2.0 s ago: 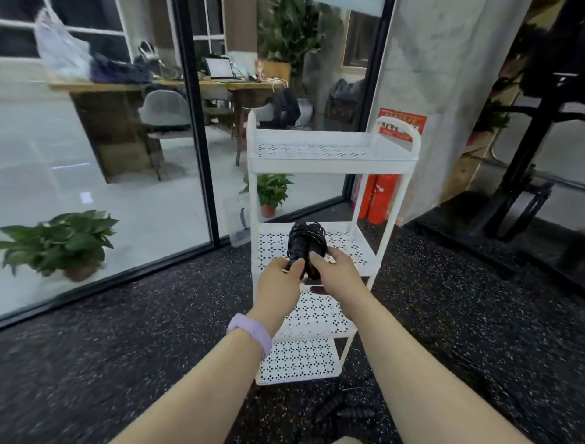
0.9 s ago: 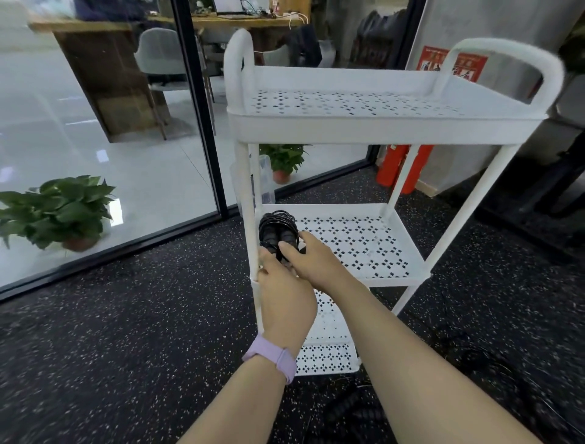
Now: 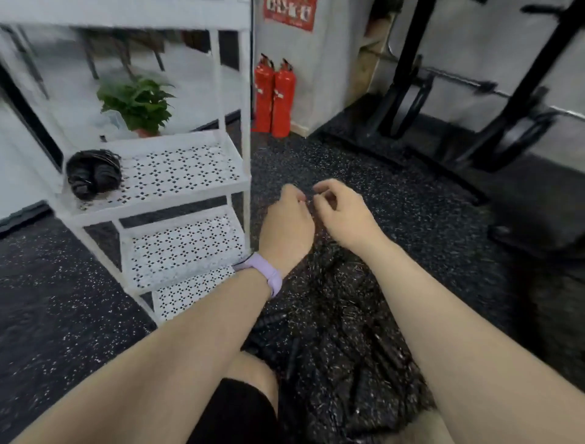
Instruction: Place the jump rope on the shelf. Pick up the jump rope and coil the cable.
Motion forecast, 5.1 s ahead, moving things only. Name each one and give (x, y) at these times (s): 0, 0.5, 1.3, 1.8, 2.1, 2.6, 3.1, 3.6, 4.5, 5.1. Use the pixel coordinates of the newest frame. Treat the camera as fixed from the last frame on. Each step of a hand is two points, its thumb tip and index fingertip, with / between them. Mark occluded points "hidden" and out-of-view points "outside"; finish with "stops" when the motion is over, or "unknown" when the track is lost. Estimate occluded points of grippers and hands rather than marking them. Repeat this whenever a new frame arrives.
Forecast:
black jump rope with foam handles: hidden hidden (253, 340) (253, 340) (253, 340) (273, 318) (272, 317) (288, 311) (359, 310) (396, 297)
black jump rope with ribbed grips: hidden hidden (252, 318) (252, 318) (254, 315) (274, 328) (317, 360) (336, 365) stops
left hand: (300, 199)/(302, 196) (405, 273)/(400, 280) (279, 284)/(278, 286) (241, 323)/(236, 321) (253, 325)/(245, 316) (282, 329)/(271, 325) (263, 312)/(262, 316) (291, 290)/(299, 296) (391, 271)/(387, 308) (354, 310)/(378, 316)
right hand: (316, 197)/(313, 191) (422, 286)/(415, 287) (322, 292)/(319, 295) (288, 311)/(285, 314) (285, 317)/(281, 318) (276, 314)/(277, 322) (305, 327)/(304, 328) (329, 332)/(326, 334) (432, 266)/(409, 278) (437, 275)/(416, 274)

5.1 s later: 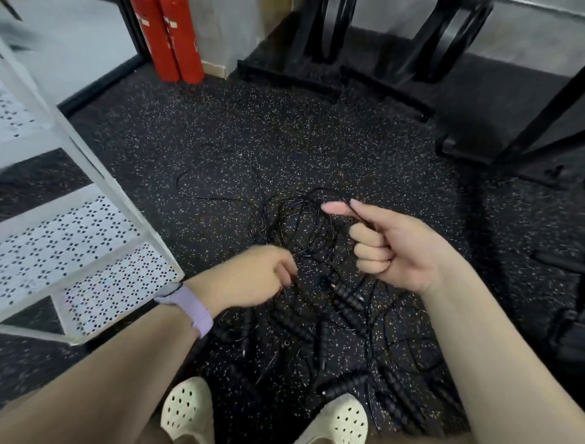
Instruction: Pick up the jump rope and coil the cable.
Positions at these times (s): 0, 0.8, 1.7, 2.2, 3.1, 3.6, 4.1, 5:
black jump rope with foam handles: (306, 247) (328, 222) (316, 212) (330, 213) (366, 177) (318, 212) (319, 218) (325, 238)
left hand: (262, 275)/(296, 274) (325, 171)/(329, 199) (312, 173)/(317, 181) (315, 258)/(322, 262) (318, 254)/(325, 259) (300, 166)/(314, 176) (318, 189)/(333, 197) (332, 190)/(331, 212)
right hand: (349, 206)/(322, 212) (306, 243)/(298, 254) (299, 237)/(291, 231) (350, 181)/(331, 197) (393, 152)/(378, 156) (313, 220)/(303, 238) (321, 210)/(318, 233) (352, 193)/(331, 207)

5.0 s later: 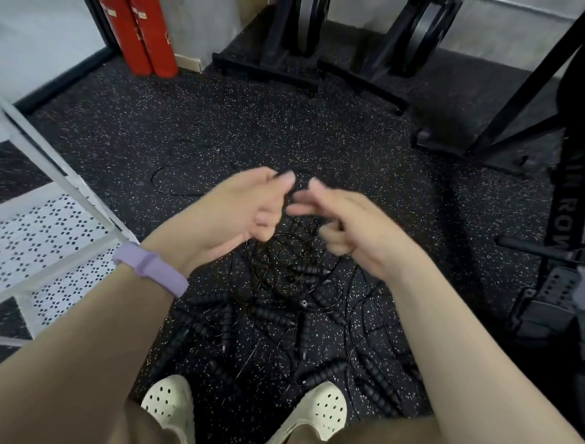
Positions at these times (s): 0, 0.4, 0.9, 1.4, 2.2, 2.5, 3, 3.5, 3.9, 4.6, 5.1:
black jump rope with foam handles: (283, 224) (268, 212) (335, 215) (292, 211) (325, 225) (314, 225) (291, 241) (310, 246) (322, 250) (290, 282) (280, 252)
left hand: (290, 177)/(291, 200) (266, 162)/(284, 159) (330, 250)/(330, 274) (283, 142)/(319, 166) (332, 232)/(319, 241) (309, 197)/(298, 210) (280, 148)/(287, 164) (328, 205)/(321, 229) (337, 275)/(320, 241) (313, 194)/(312, 221) (249, 153)/(248, 159)
right hand: (309, 180)/(293, 195) (270, 210)/(263, 235) (371, 141)/(363, 146) (281, 224)/(282, 258) (369, 149)/(332, 161) (379, 150)/(339, 159) (297, 198)/(293, 232) (357, 149)/(349, 165) (397, 142)/(396, 149) (333, 182)/(309, 225) (263, 254)/(247, 258)

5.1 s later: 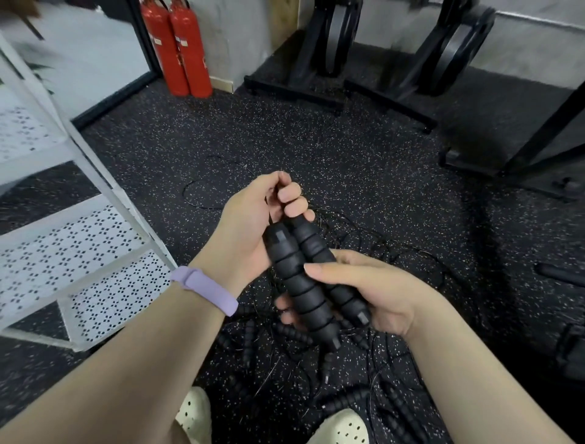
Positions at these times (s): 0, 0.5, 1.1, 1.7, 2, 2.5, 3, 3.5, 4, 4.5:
black jump rope with foam handles: (313, 275) (307, 254) (318, 242) (342, 234) (358, 222) (368, 213) (410, 201) (327, 283) (343, 232) (361, 216)
left hand: (285, 176)/(285, 183) (252, 164)/(287, 193) (291, 166)/(309, 187) (258, 161)/(287, 158) (272, 160)/(300, 189) (325, 227)/(334, 240) (302, 202)/(284, 248) (332, 232)/(301, 252) (316, 208)/(333, 219) (340, 220)/(323, 244)
right hand: (298, 277)/(280, 280) (289, 265)/(271, 248) (298, 256)/(283, 244) (330, 253)/(304, 232) (349, 238)/(310, 216) (348, 223)/(331, 215) (384, 202)/(372, 189) (338, 319)/(339, 312) (334, 275)/(335, 267) (336, 242)/(339, 236)

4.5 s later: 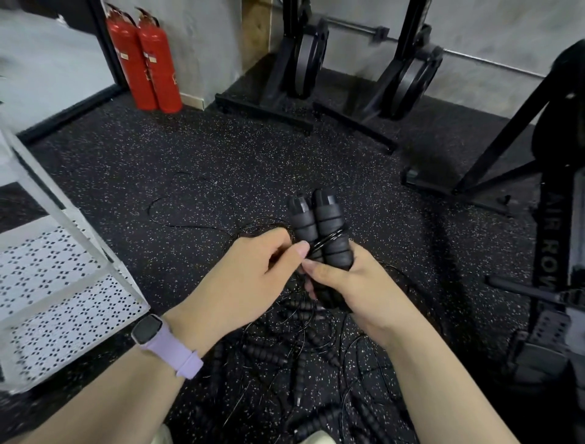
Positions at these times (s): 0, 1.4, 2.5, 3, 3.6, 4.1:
black jump rope with foam handles: (323, 240) (253, 337) (357, 223) (275, 343) (304, 257) (352, 232)
left hand: (302, 245)/(287, 269) (262, 225)/(244, 253) (269, 234)/(250, 266) (289, 249)/(269, 272) (261, 259)/(264, 267) (268, 224)/(242, 259)
right hand: (300, 266)/(303, 259) (278, 372)/(266, 354) (329, 242)/(339, 222) (311, 364)/(287, 347) (297, 295)/(287, 239) (334, 256)/(346, 230)

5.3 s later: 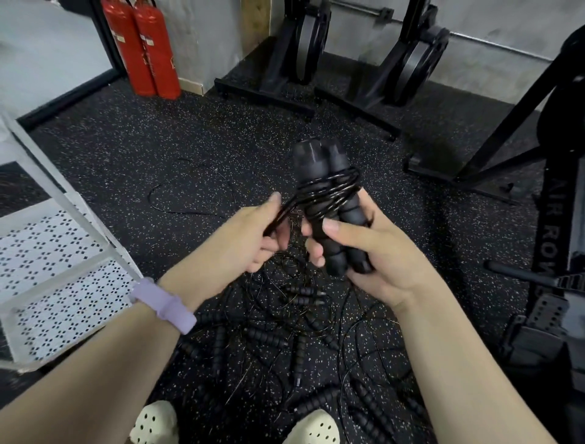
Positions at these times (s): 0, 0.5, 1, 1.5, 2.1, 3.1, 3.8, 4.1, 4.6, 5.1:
black jump rope with foam handles: (329, 201) (348, 209) (278, 307) (284, 267) (329, 215) (301, 280) (287, 239) (311, 206) (295, 234) (312, 232)
left hand: (281, 191)/(289, 242) (282, 225)/(262, 250) (302, 271)/(269, 270) (305, 224)/(298, 247) (293, 229)/(276, 253) (305, 286)/(276, 276) (265, 249)/(263, 263) (291, 232)/(293, 249) (276, 256)/(276, 273) (285, 230)/(277, 245)
right hand: (315, 237)/(310, 193) (330, 230)/(346, 189) (299, 338)/(269, 296) (294, 308)/(278, 273) (312, 232)/(317, 214) (306, 303)/(279, 258) (311, 278)/(278, 234) (304, 228)/(296, 224) (286, 255)/(285, 247) (303, 247)/(316, 234)

